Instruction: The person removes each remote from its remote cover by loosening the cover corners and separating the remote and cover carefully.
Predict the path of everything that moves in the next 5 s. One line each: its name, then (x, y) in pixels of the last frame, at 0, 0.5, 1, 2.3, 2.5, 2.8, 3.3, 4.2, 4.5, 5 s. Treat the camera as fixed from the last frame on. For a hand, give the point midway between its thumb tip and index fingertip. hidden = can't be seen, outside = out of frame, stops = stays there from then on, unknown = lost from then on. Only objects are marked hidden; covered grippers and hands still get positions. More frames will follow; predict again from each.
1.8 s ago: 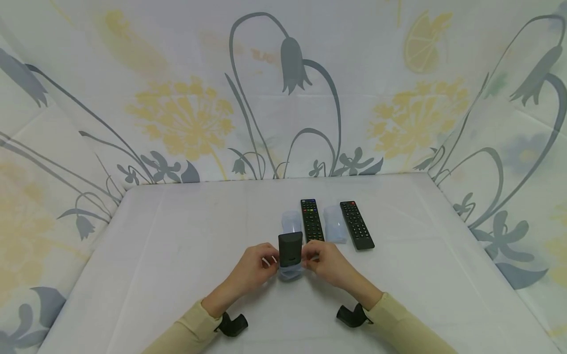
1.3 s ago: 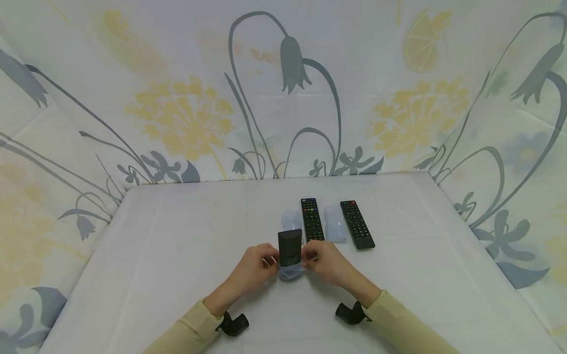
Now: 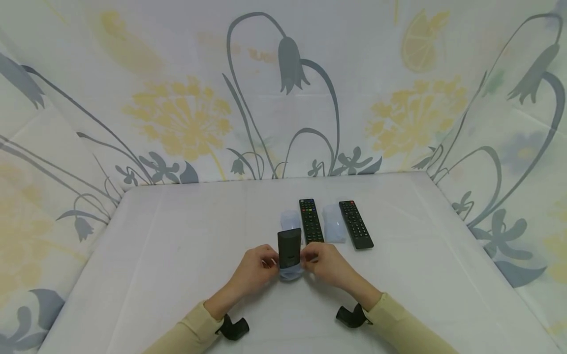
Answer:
black remote control: (290, 252) (287, 250) (287, 249) (292, 254) (294, 254) (296, 253) (295, 248) (289, 237) stops
translucent pale blue remote cover: (291, 273) (291, 275) (291, 276) (294, 277) (294, 278) (294, 277) (288, 272) (265, 235) (259, 229) (262, 230)
left hand: (281, 265) (281, 266) (283, 266) (285, 267) (285, 266) (286, 263) (285, 258) (265, 234) (262, 231) (266, 235)
right hand: (303, 261) (303, 261) (302, 260) (299, 234) (300, 233) (304, 232) (309, 227) (312, 225) (314, 225) (312, 230)

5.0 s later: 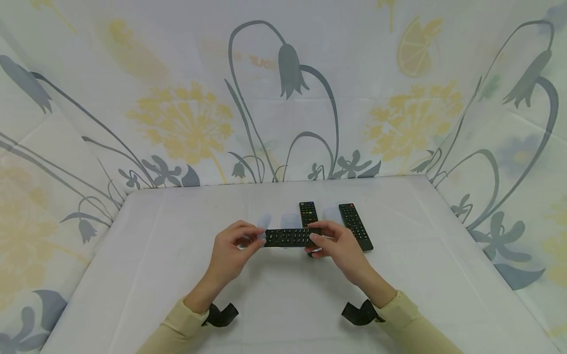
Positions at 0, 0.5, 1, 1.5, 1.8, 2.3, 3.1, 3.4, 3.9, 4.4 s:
left hand: (266, 236) (263, 234) (271, 239) (265, 231) (256, 229) (252, 230) (246, 231) (245, 231) stops
right hand: (311, 232) (307, 238) (306, 240) (306, 240) (313, 233) (320, 230) (322, 233) stops

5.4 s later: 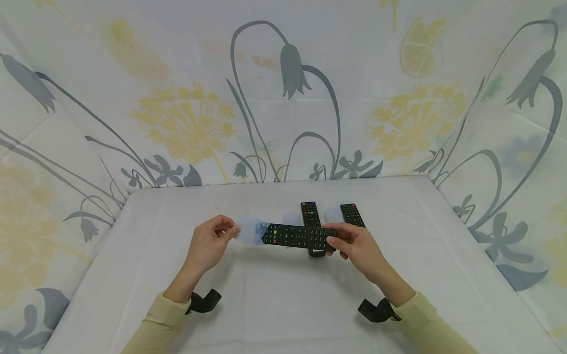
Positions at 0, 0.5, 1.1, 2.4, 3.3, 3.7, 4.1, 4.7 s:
black remote control: (297, 236) (299, 235) (299, 234) (312, 236) (306, 238) (298, 242) (288, 244) (277, 245)
translucent pale blue remote cover: (252, 231) (251, 230) (251, 228) (228, 229) (228, 229) (230, 235) (231, 234) (237, 231)
left hand: (240, 228) (241, 227) (241, 225) (223, 217) (226, 219) (226, 227) (226, 227) (234, 230)
right hand: (327, 233) (329, 232) (330, 231) (340, 231) (331, 234) (320, 239) (310, 251) (296, 258)

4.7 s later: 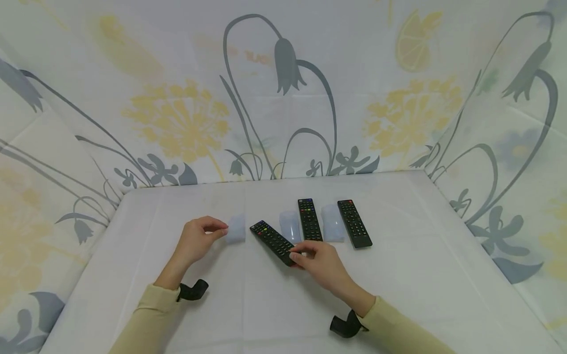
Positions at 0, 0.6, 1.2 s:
black remote control: (275, 243) (271, 240) (266, 232)
right hand: (293, 256) (284, 257) (277, 253)

